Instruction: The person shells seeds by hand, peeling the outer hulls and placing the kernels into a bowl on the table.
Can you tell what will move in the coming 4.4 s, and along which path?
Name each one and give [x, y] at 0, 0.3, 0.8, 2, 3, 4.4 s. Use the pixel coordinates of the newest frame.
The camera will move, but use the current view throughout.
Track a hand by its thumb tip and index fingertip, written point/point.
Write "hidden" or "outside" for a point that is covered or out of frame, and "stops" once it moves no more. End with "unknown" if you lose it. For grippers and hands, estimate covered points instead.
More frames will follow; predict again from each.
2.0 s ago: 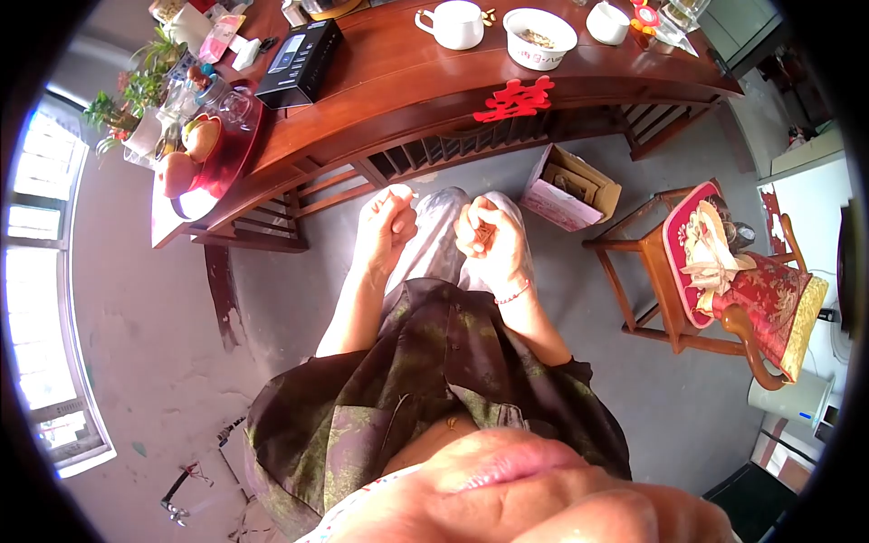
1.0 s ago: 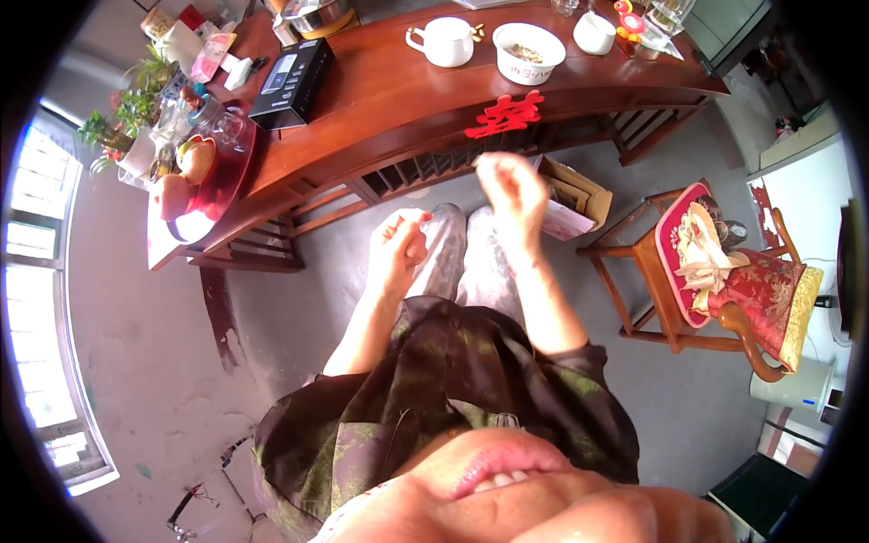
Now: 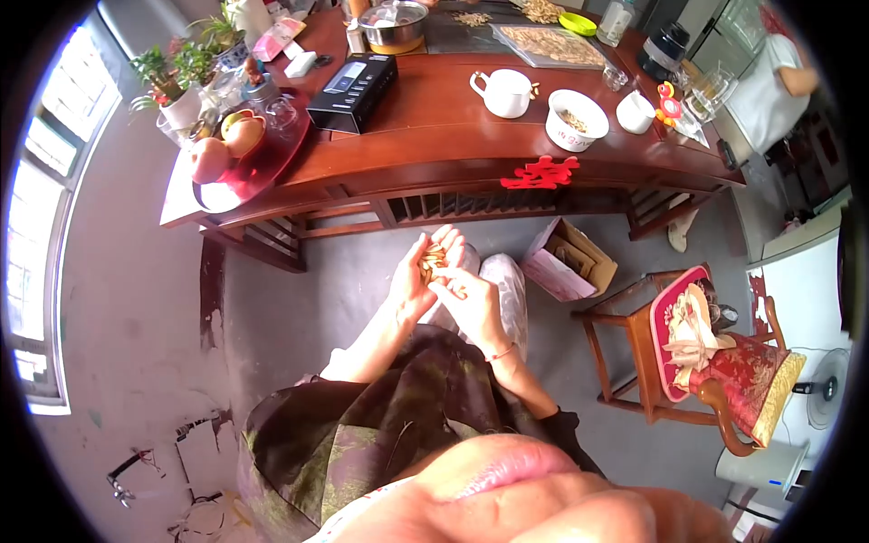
handful of tan seeds: [432, 261] [434, 268] [448, 278] [430, 264] [432, 271] [439, 269]
left hand: [421, 235]/[448, 228] [425, 244]/[451, 240] [446, 253]/[465, 255] [453, 255]/[457, 266] [461, 268]/[465, 267] [462, 273]/[462, 271]
right hand: [438, 286]/[440, 272] [440, 287]/[439, 277] [469, 267]/[472, 263] [472, 270]/[468, 275] [479, 271]/[472, 280] [474, 276]/[467, 290]

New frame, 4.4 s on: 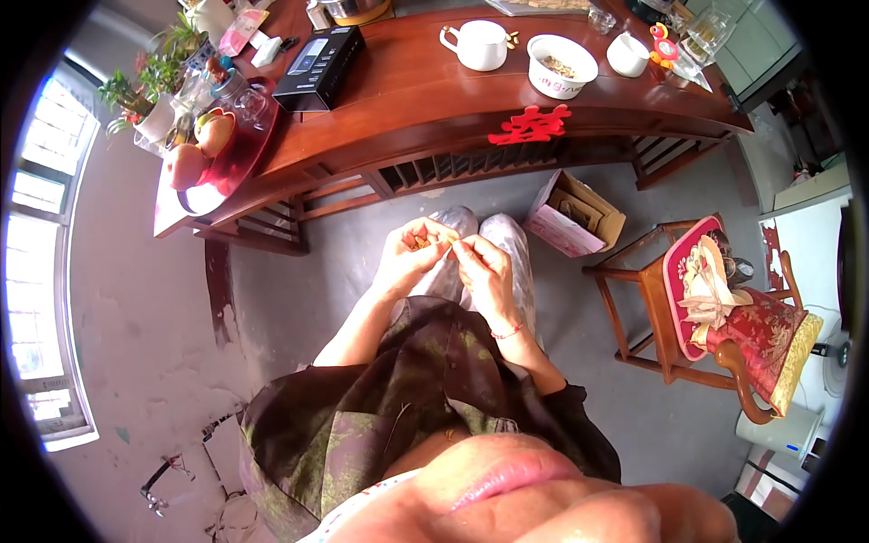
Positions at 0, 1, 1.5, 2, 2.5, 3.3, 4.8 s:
right hand: [461, 245]/[454, 261] [454, 247]/[449, 263] [455, 240]/[454, 238] [465, 242]/[457, 251] [461, 241]/[454, 251] [471, 251]/[466, 265] [462, 241]/[462, 233]

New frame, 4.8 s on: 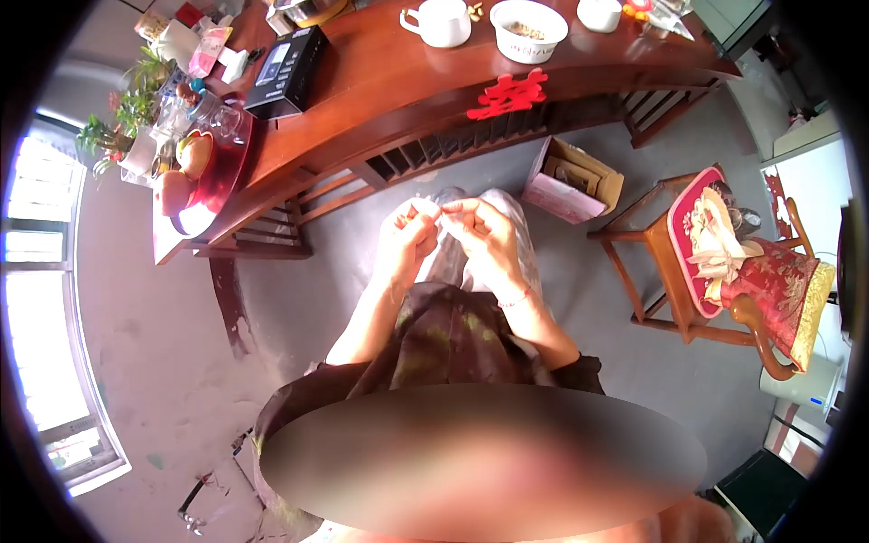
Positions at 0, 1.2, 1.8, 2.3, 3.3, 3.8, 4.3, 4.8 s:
handful of tan seeds: hidden [388, 213] [409, 231] [406, 230] [399, 227] stops
single tan seed: hidden hidden hidden [445, 199] [431, 217] [432, 220] [430, 224] [433, 229]
left hand: [429, 214]/[432, 219] [366, 185]/[394, 160] [390, 198]/[426, 181] [398, 198]/[415, 209] [424, 223]/[427, 225] [427, 228]/[428, 229] [424, 230]/[424, 231] [425, 229]/[427, 225]
right hand: [447, 222]/[447, 214] [465, 165]/[459, 160] [425, 223]/[426, 212] [446, 208]/[450, 206] [442, 222]/[438, 235] [442, 227]/[438, 234] [442, 227]/[440, 241] [441, 230]/[439, 244]

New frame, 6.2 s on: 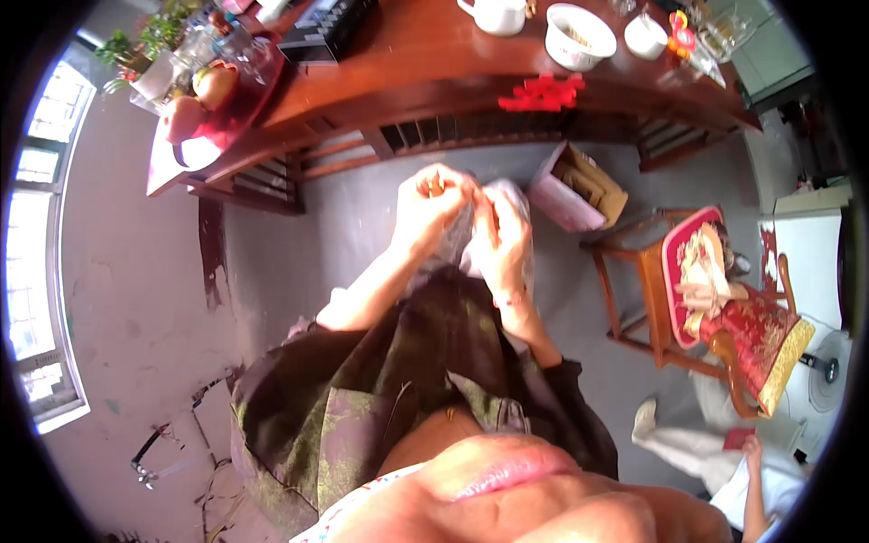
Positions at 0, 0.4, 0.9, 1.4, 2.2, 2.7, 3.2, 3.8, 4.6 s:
handful of tan seeds: [433, 187] [433, 191] [435, 192] [449, 204] [428, 190] [427, 191] [426, 190] [432, 191] hidden
single tan seed: [475, 189] [477, 181] [490, 169] [486, 174] [474, 180] [470, 186] [466, 187] [462, 186] hidden
left hand: [463, 189]/[463, 189] [467, 187]/[466, 184] [466, 183]/[464, 184] [482, 202]/[481, 198] [463, 189]/[465, 181] [464, 192]/[464, 184] [459, 192]/[456, 182] [460, 189]/[456, 185] [426, 173]/[429, 178]
right hand: [481, 197]/[480, 191] [478, 191]/[472, 187] [497, 177]/[478, 179] [496, 182]/[481, 183] [485, 189]/[473, 191] [478, 196]/[470, 200] [474, 199]/[469, 188] [477, 201]/[470, 192] [583, 131]/[574, 132]

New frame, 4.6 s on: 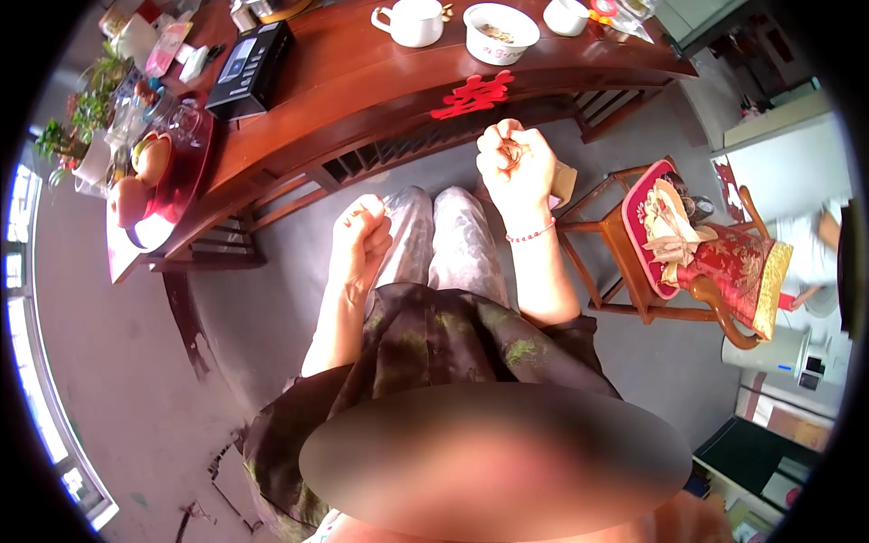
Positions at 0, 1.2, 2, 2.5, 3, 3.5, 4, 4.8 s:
single tan seed: hidden hidden hidden hidden hidden hidden [375, 240] [411, 197]
left hand: [374, 209]/[378, 212] [369, 191]/[384, 199] [365, 186]/[375, 194] [368, 189]/[378, 196] [350, 181]/[370, 178] [340, 190]/[371, 166] [360, 195]/[387, 177] [404, 207]/[405, 202]
right hand: [519, 130]/[510, 134] [522, 51]/[522, 50] [514, 22]/[512, 19] [511, 24]/[511, 22] [526, 110]/[521, 119] [425, 205]/[412, 214] [386, 240]/[384, 231] [418, 207]/[415, 207]

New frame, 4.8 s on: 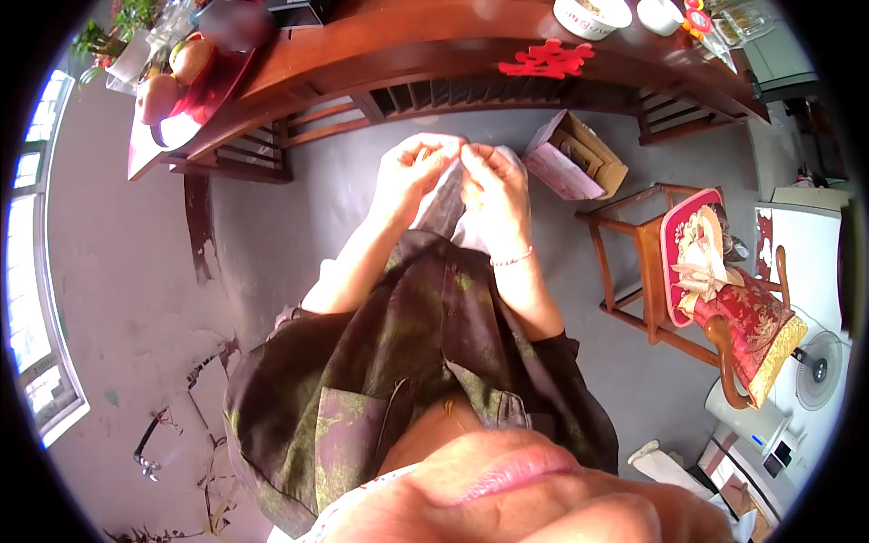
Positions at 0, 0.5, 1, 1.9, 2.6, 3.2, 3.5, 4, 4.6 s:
handful of tan seeds: hidden hidden hidden [414, 172] [389, 191] [396, 190] [409, 191] stops
single tan seed: [463, 143] [460, 157] [458, 171] [460, 170] [431, 185] [439, 187] [448, 187] stops
left hand: [453, 150]/[455, 146] [448, 159]/[454, 160] [443, 170]/[448, 169] [450, 174]/[448, 176] [427, 190]/[423, 188] [426, 194]/[428, 192] [436, 195]/[436, 194] stops
right hand: [468, 154]/[465, 154] [466, 168]/[458, 175] [466, 176]/[457, 189] [470, 176]/[463, 189] [443, 187]/[437, 205] [450, 193]/[442, 207] [460, 195]/[451, 206] stops

